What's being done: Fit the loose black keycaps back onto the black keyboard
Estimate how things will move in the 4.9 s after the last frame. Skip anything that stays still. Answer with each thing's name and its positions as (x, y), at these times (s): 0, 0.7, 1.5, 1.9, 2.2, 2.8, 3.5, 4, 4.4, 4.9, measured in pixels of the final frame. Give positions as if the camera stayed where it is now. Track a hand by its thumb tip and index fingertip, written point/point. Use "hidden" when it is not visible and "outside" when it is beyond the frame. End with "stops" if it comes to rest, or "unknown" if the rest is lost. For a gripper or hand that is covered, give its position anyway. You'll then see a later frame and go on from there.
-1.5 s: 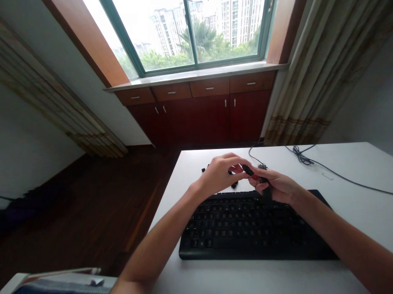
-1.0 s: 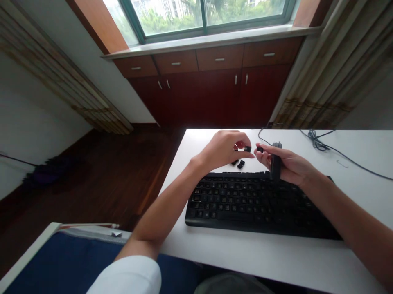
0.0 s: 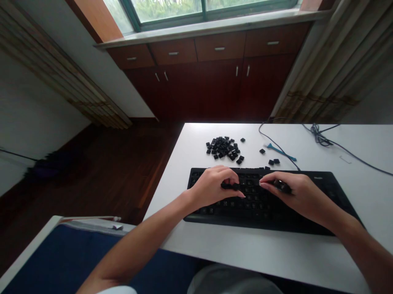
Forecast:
dark handheld tool with metal end: (283, 187) (274, 200) (269, 208) (261, 214) (262, 212) (261, 211) (262, 208) (305, 201) (259, 192) (301, 155)
black keycap: (260, 183) (251, 185) (246, 190) (241, 196) (242, 195) (241, 195) (241, 195) hidden hidden hidden
left hand: (246, 199)/(237, 185) (245, 193)/(237, 184) (232, 187)/(236, 180) (217, 205)/(221, 196) (216, 208)/(218, 196) (218, 213)/(220, 198) stops
right hand: (265, 188)/(262, 184) (260, 194)/(253, 184) (262, 201)/(248, 195) (262, 205)/(244, 200) (264, 207)/(244, 201) (255, 207)/(246, 204) (255, 203)/(243, 201) (266, 183)/(279, 210) (246, 182)/(263, 211) (278, 154)/(282, 155)

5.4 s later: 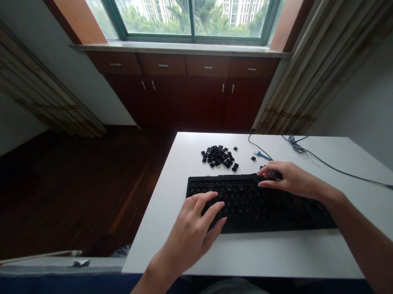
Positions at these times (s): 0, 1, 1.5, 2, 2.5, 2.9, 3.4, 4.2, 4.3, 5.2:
dark handheld tool with metal end: (274, 175) (262, 215) (260, 223) (256, 217) (243, 208) (241, 207) (270, 195) (256, 172) (255, 170) (221, 169)
black keycap: hidden (240, 198) (241, 202) (235, 202) (226, 203) (226, 203) hidden hidden hidden hidden
left hand: (220, 219)/(225, 204) (236, 203)/(241, 196) (237, 203)/(242, 199) (228, 192)/(237, 181) (214, 171)/(218, 169) (213, 171)/(217, 169) (212, 170)/(217, 168) (209, 166)/(210, 160) (213, 167)/(213, 161) (206, 165)/(207, 163)
right hand: (262, 183)/(260, 177) (249, 207)/(245, 197) (245, 212)/(244, 199) (240, 210)/(238, 201) (229, 207)/(230, 200) (229, 207)/(230, 200) (239, 185)/(253, 207) (238, 169)/(246, 179) (239, 166)/(244, 170) (222, 168)/(220, 170)

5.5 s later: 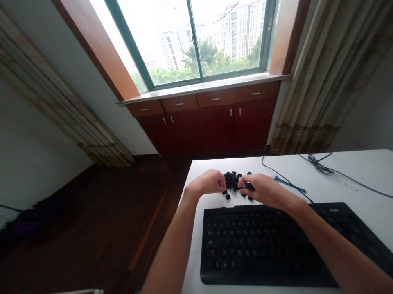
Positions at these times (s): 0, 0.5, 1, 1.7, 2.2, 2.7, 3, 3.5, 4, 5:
dark handheld tool with metal end: (248, 187) (271, 180) (273, 181) (254, 180) (253, 182) (256, 181) (256, 181) (249, 184) (245, 195) (247, 226)
black keycap: (241, 187) (251, 168) (251, 173) hidden hidden hidden hidden hidden hidden hidden
black keycap: hidden hidden hidden hidden hidden (230, 188) (231, 189) (220, 195) hidden hidden
black keycap: hidden hidden hidden hidden hidden (242, 182) (241, 185) (236, 190) (228, 205) (232, 231)
left hand: (223, 191)/(224, 190) (225, 196)/(227, 193) (226, 196)/(229, 193) (225, 200)/(227, 194) (225, 195)/(231, 195) (231, 194)/(238, 187) (232, 195)/(236, 187) (224, 200)/(223, 196) (229, 216)/(229, 203) (227, 225)/(230, 223)
right hand: (241, 191)/(240, 189) (253, 166)/(245, 166) (253, 172)/(246, 170) (239, 190)/(238, 180) (237, 194)/(244, 185) (243, 187)/(241, 181) (244, 187)/(245, 186) (236, 192)/(236, 194) (228, 200)/(229, 203) (235, 237)/(234, 230)

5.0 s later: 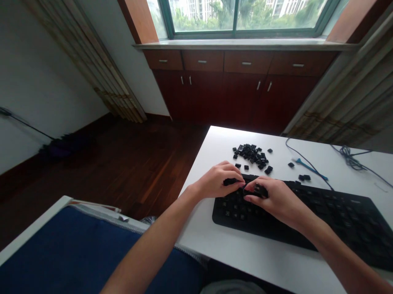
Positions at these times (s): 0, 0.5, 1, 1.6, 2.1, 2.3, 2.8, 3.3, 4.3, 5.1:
dark handheld tool with metal end: (261, 191) (266, 196) (265, 204) (266, 206) (265, 207) (263, 206) (264, 202) (264, 202) (269, 180) outside
left hand: (244, 185)/(245, 185) (241, 187)/(245, 187) (241, 184)/(245, 183) (240, 183)/(244, 183) (240, 183)/(244, 183) (240, 183)/(244, 183) (240, 183)/(244, 182) (240, 183)/(244, 182) (230, 162)/(232, 160) (263, 181)/(263, 177)
right hand: (247, 197)/(246, 192) (253, 194)/(247, 191) (254, 200)/(247, 198) (259, 201)/(247, 198) (263, 203)/(247, 198) (263, 203)/(247, 198) (258, 200)/(249, 199) (257, 200)/(249, 199) (246, 171)/(259, 195) (360, 233)/(376, 253)

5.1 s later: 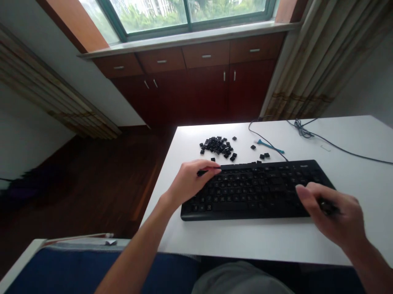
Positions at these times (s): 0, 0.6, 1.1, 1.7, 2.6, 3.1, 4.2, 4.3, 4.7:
dark handheld tool with metal end: (328, 207) (285, 225) (286, 218) (304, 168) (293, 186) (293, 189) (288, 196) stops
black keycap: hidden (262, 203) (261, 203) (269, 168) (266, 178) (267, 182) (264, 183) stops
left hand: (219, 172)/(221, 167) (260, 212)/(264, 203) (257, 212)/(262, 202) (268, 178)/(271, 165) (266, 186)/(267, 176) (268, 190)/(266, 181) (272, 195)/(259, 178) stops
right hand: (298, 195)/(309, 209) (277, 213)/(262, 205) (273, 211)/(264, 203) (278, 173)/(268, 164) (276, 183)/(268, 174) (276, 186)/(268, 176) (274, 190)/(261, 176) stops

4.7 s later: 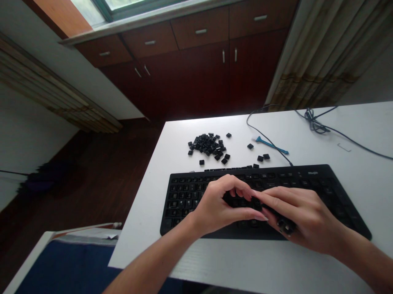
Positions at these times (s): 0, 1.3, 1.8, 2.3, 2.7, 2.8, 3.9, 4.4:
dark handheld tool with metal end: (286, 224) (292, 217) (294, 227) (288, 248) (283, 252) (283, 252) (282, 254) (343, 249)
black keycap: (256, 203) (258, 193) (259, 197) (256, 224) (253, 221) (253, 221) (253, 221) hidden
left hand: (266, 224)/(250, 198) (257, 200)/(256, 195) (262, 207)/(258, 198) (258, 204)/(254, 201) (259, 206)/(255, 203) (259, 206)/(255, 203) (258, 205)/(255, 204) (238, 183)/(242, 190)
right hand: (268, 210)/(254, 196) (269, 206)/(262, 193) (270, 208)/(263, 198) (272, 234)/(257, 227) (273, 234)/(255, 226) (273, 233)/(255, 226) (276, 233)/(255, 227) (310, 231)/(341, 288)

